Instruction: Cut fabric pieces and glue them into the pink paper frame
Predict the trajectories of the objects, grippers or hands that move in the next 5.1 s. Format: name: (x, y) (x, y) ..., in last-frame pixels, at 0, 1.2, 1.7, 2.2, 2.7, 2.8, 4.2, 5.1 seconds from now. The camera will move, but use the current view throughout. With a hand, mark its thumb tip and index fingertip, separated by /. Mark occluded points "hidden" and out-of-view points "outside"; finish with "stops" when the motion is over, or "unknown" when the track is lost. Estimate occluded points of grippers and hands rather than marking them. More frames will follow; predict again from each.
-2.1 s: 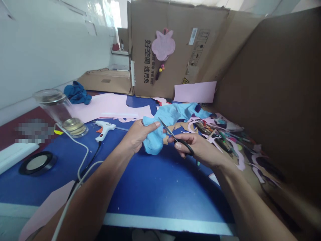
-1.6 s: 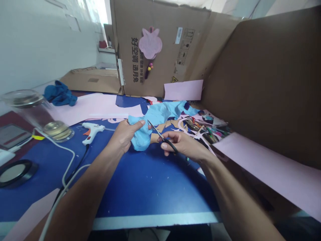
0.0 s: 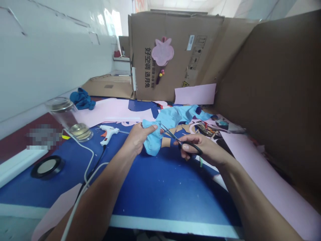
black-handled scissors: (180, 142) (180, 142) (179, 143) (179, 143) (179, 143) (179, 143) (184, 138) (192, 132)
left hand: (160, 126)/(159, 125) (165, 131)/(164, 129) (165, 133)/(165, 130) (165, 133)/(165, 130) (165, 133)/(164, 131) (165, 133)/(164, 131) (154, 116)/(161, 117) (160, 123)/(168, 123)
right hand: (180, 146)/(176, 147) (179, 147)/(175, 148) (178, 147)/(173, 148) (178, 148)/(174, 148) (178, 148)/(174, 148) (178, 148)/(173, 148) (172, 142)/(179, 136) (182, 137)/(191, 132)

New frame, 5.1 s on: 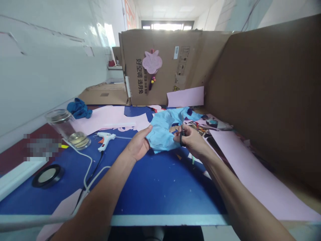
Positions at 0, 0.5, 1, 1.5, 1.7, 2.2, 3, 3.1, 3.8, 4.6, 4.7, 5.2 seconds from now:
light blue fabric: (163, 126) (163, 128) (163, 131) (164, 126) (163, 126) (167, 137) (162, 125) (160, 124) (152, 122) (151, 121) (151, 121) (154, 122)
black-handled scissors: (182, 133) (182, 134) (182, 135) (183, 135) (179, 134) (184, 135) (184, 128) (181, 130) (160, 143) (156, 145) (156, 146) (158, 144)
left hand: (153, 126)/(160, 126) (159, 138)/(161, 132) (163, 139)/(164, 139) (156, 130)/(163, 127) (155, 130)/(162, 126) (164, 139)/(169, 138) (158, 130)/(160, 126) (152, 127)/(154, 120) (142, 122)/(141, 114) (140, 123)/(140, 115) (140, 124)/(140, 115) (144, 125)/(145, 116)
right hand: (173, 138)/(181, 133) (174, 140)/(180, 133) (175, 142)/(178, 135) (174, 136)/(179, 133) (171, 138)/(178, 133) (177, 142)/(181, 134) (174, 134)/(174, 127) (172, 137)/(173, 129) (152, 152)/(156, 147) (148, 153)/(152, 148) (148, 153)/(152, 149) (151, 151)/(153, 146)

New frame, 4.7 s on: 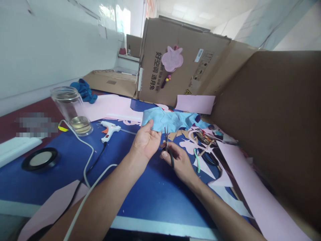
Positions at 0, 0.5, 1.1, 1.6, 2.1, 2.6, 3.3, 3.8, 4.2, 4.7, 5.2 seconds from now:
light blue fabric: (165, 120) (168, 121) (174, 121) stops
black-handled scissors: (167, 147) (170, 145) (176, 142) (173, 145) stops
left hand: (153, 120)/(154, 112) (157, 122)/(159, 114) (175, 134)/(171, 133) (173, 131)/(168, 131) (171, 131)/(168, 130) (170, 131)/(168, 130) (170, 131)/(167, 130) (171, 131)/(167, 130) (170, 129)/(167, 130) (166, 125)/(164, 127) (166, 124)/(162, 128)
right hand: (159, 154)/(161, 149) (162, 152)/(162, 147) (170, 148)/(168, 143) (168, 149)/(166, 146) (166, 149)/(165, 146) (165, 148)/(164, 147) (165, 148)/(164, 147) (166, 149)/(164, 147) (167, 149)/(164, 147) (167, 150)/(165, 149) (167, 151)/(165, 149)

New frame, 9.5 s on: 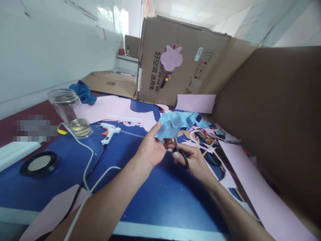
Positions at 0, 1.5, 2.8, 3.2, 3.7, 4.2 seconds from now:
left hand: (163, 122)/(165, 126) (168, 125)/(171, 134) (166, 128)/(171, 132) (165, 127)/(169, 129) (163, 126)/(162, 126) (163, 125)/(158, 123)
right hand: (171, 153)/(167, 150) (172, 150)/(174, 158) (173, 149)/(170, 153) (173, 149)/(167, 148) (172, 150)/(168, 151) (172, 150)/(167, 148)

